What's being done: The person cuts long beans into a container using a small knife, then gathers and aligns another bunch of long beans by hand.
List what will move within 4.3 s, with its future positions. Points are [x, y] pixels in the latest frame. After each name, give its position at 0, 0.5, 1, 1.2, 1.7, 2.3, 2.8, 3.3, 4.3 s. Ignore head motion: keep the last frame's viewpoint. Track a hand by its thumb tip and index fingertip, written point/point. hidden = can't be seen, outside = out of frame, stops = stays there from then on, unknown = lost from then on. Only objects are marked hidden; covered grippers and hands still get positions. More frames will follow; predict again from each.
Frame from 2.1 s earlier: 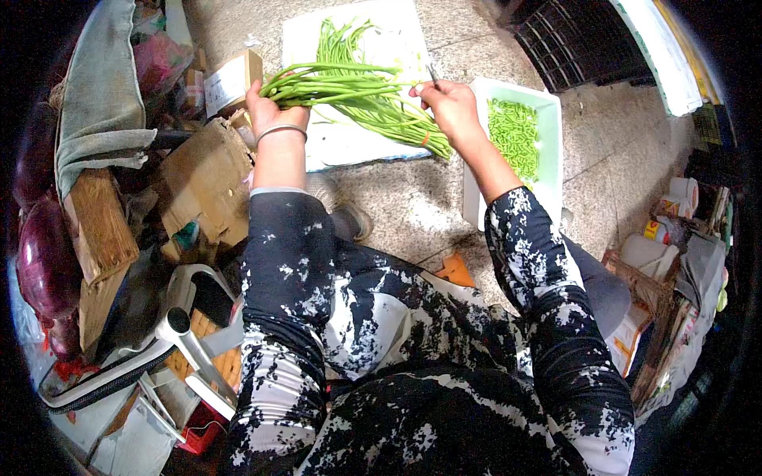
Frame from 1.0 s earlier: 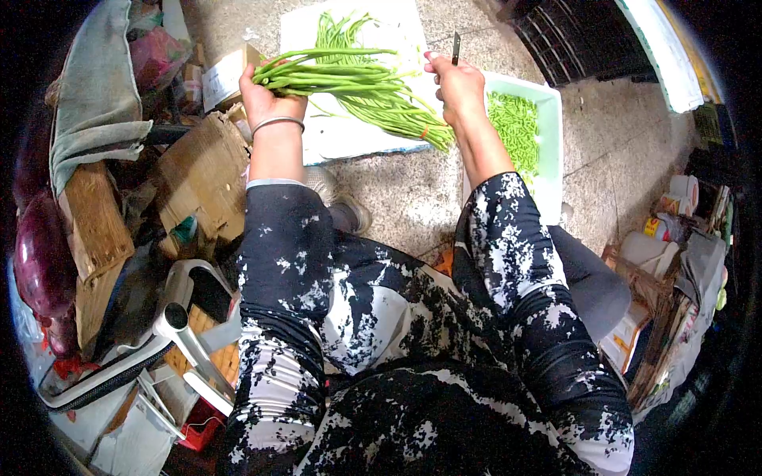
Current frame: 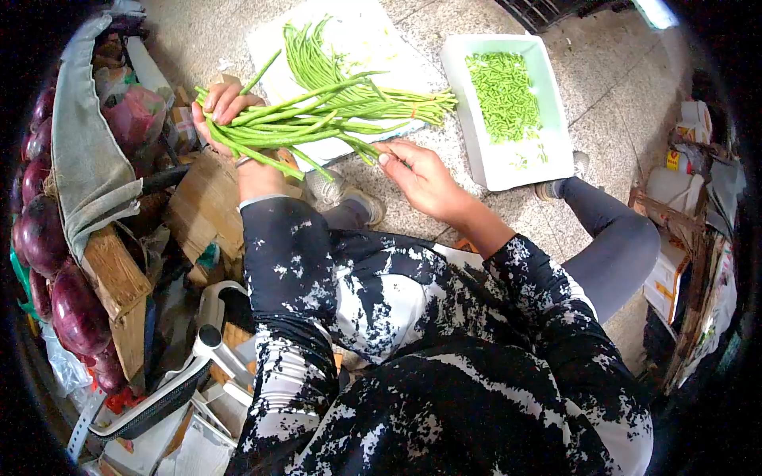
loose bunch of long green beans: [283, 126] [278, 120] [276, 124] [276, 126] [273, 127] [277, 118] [271, 112] [278, 100] [273, 112]
small knife with green handle: [437, 129] [423, 128] [430, 63] [395, 112] [438, 106] [405, 91] [431, 92] [405, 143] [442, 128]
left hand: [196, 103]/[209, 113] [187, 109]/[204, 113] [189, 109]/[202, 114] [191, 108]/[203, 115] [188, 113]/[200, 118] [186, 114]/[198, 117] [186, 118]/[198, 116] stops
right hand: [383, 168]/[374, 155] [406, 129]/[402, 134] [403, 67]/[404, 65] [372, 116]/[363, 102] [411, 101]/[413, 104] [384, 96]/[374, 89] [411, 87]/[406, 93] [375, 128]/[369, 122] [428, 129]/[428, 131]

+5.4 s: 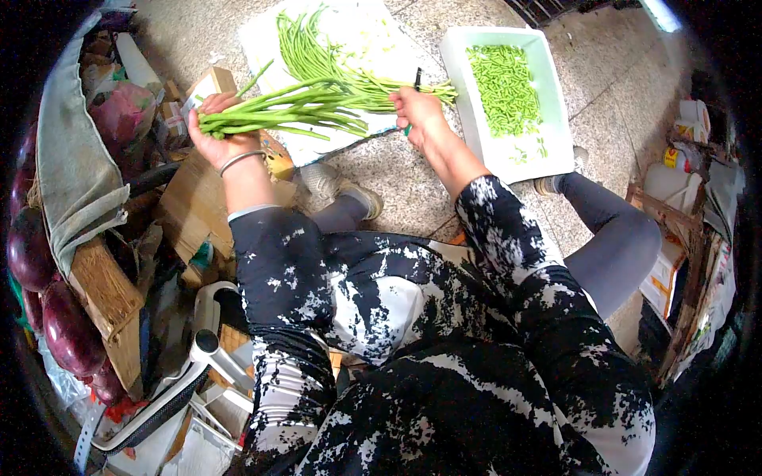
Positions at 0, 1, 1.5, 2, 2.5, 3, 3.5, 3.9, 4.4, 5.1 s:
loose bunch of long green beans: [276, 112] [263, 127] [270, 122] [291, 102] [299, 100] [302, 93] [291, 92] [289, 90] [286, 93] [295, 100]
small knife with green handle: [416, 94] [389, 86] [397, 103] [414, 103] [417, 89] [401, 93] [430, 89] [400, 109] [423, 114] [402, 125]
left hand: [189, 112]/[200, 115] [175, 112]/[186, 119] [184, 113]/[193, 116] [195, 114]/[206, 105] [209, 116]/[225, 93] [225, 106]/[245, 87] [217, 115]/[230, 93] [216, 114]/[229, 92] [213, 114]/[227, 92] [209, 94]/[218, 99]
right hand: [396, 90]/[391, 99] [364, 94]/[351, 85] [377, 111]/[359, 115] [398, 122]/[377, 116] [395, 106]/[402, 104] [378, 87]/[379, 90] [409, 98]/[406, 99] [383, 112]/[377, 108] [402, 111]/[402, 116] [392, 91]/[372, 107]

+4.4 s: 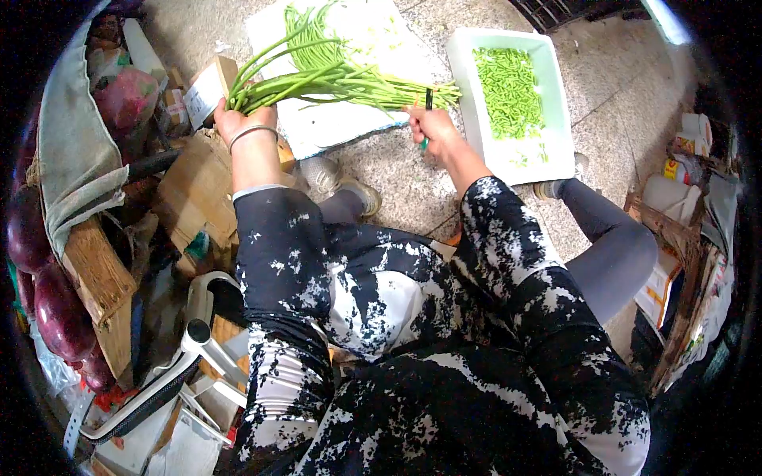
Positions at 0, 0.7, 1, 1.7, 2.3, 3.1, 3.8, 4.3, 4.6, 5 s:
loose bunch of long green beans: [292, 83] [301, 90] [293, 110] [285, 121] [288, 113] [287, 141] [409, 386] [358, 414] [350, 403] [350, 412]
small knife with green handle: [427, 112] [408, 120] [404, 128] [435, 62] [413, 109] [487, 81] [517, 192] [491, 217] [519, 213] [464, 323]
left hand: [217, 101]/[233, 80] [215, 79]/[225, 84] [200, 78]/[217, 85] [195, 83]/[214, 72] [203, 65]/[228, 59] [181, 127]/[221, 99] outside outside outside outside
right hand: [407, 108]/[406, 113] [400, 86]/[379, 101] [378, 145]/[372, 144] [400, 68]/[417, 44] [376, 122]/[366, 117] [455, 72]/[451, 80] [560, 135]/[433, 144] [490, 193]/[431, 198] [473, 214]/[477, 189] [429, 341]/[408, 336]

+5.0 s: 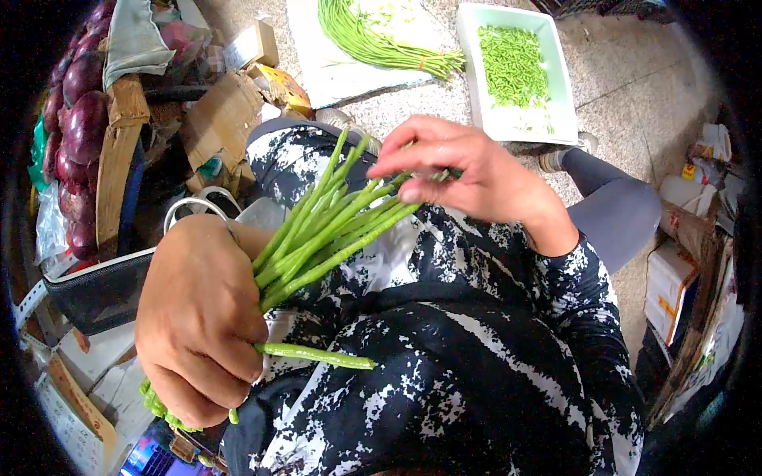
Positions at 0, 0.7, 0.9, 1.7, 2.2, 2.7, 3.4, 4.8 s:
loose bunch of long green beans: [298, 246] [314, 128] [316, 126] [342, 106] [432, 84] [478, 111] [488, 72] [483, 71]
small knife with green handle: [443, 174] [497, 106] [503, 105] [494, 92] [527, 39] [534, 64] [538, 52] [532, 89]
left hand: [198, 413]/[215, 387] [193, 84]/[220, 65] [200, 78]/[227, 62] [282, 34]/[311, 28] [489, 79]/outside [517, 124]/[525, 49] [505, 87]/[509, 77] [506, 83]/[498, 70]
right hand: [406, 199]/[380, 177] [473, 100]/[442, 101] [481, 92]/[452, 103] [469, 94]/[471, 98] [492, 10]/[472, 21] [505, 57]/[510, 59] [514, 47]/[513, 57] [526, 67]/[523, 78]

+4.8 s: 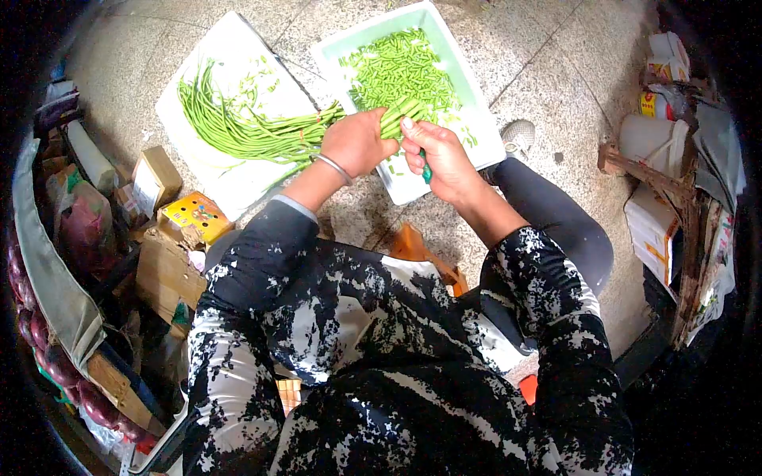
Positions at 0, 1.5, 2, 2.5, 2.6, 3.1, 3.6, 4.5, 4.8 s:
loose bunch of long green beans: [363, 136] [349, 151] [351, 150] [372, 150] [372, 144] [373, 125] [372, 130] [377, 159] [375, 158]
small knife with green handle: [420, 149] [428, 166] [424, 120] [432, 112] [437, 105] [415, 146] [421, 153] [425, 120] [431, 114]
left hand: [393, 141]/[381, 122] [385, 157]/[378, 140] [405, 153]/[390, 117] [398, 161]/[387, 153] [402, 153]/[392, 149] [392, 129]/[380, 119] [395, 135]/[380, 122] [408, 163]/[398, 126] [405, 168]/[396, 157]
right hand: [406, 122]/[407, 137] [410, 141]/[400, 144] [401, 105]/[400, 121] [401, 111]/[406, 120] [406, 99]/[408, 115] [408, 120]/[404, 134] [409, 124]/[414, 140] [404, 116]/[402, 130] [409, 117]/[408, 125]

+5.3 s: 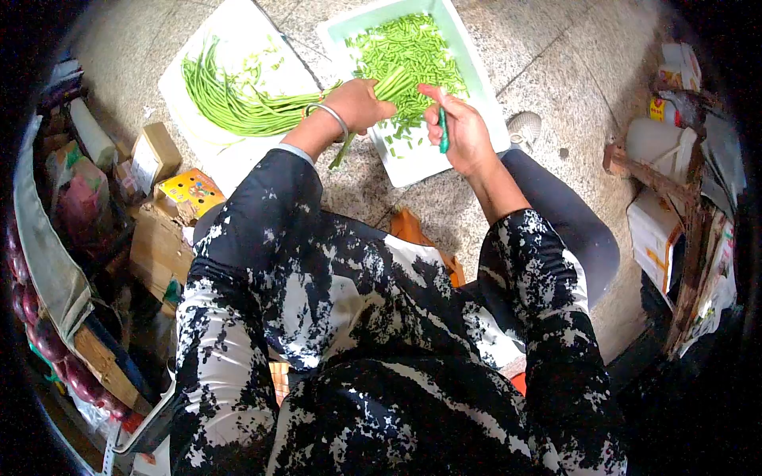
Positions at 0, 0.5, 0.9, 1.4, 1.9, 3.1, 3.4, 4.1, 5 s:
loose bunch of long green beans: [369, 107] [378, 112] [377, 119] [382, 129] [379, 143] [380, 115] [382, 114] [368, 123] [331, 134]
small knife with green handle: [442, 117] [423, 127] [425, 132] [419, 132] [435, 99] [423, 129] [426, 135] [450, 93] [425, 76]
left hand: [392, 107]/[379, 108] [400, 114]/[385, 97] [398, 123]/[378, 114] [403, 141]/[386, 121] [411, 150]/[393, 137] [405, 123]/[383, 109] [402, 122]/[383, 120] [404, 118]/[386, 122] [364, 119]/[354, 124]
right hand: [439, 90]/[420, 93] [410, 98]/[415, 116] [416, 111]/[418, 124] [406, 89]/[401, 113] [410, 97]/[413, 107] [413, 101]/[413, 118] [415, 106]/[417, 120] [429, 85]/[429, 80] [406, 80]/[412, 75]

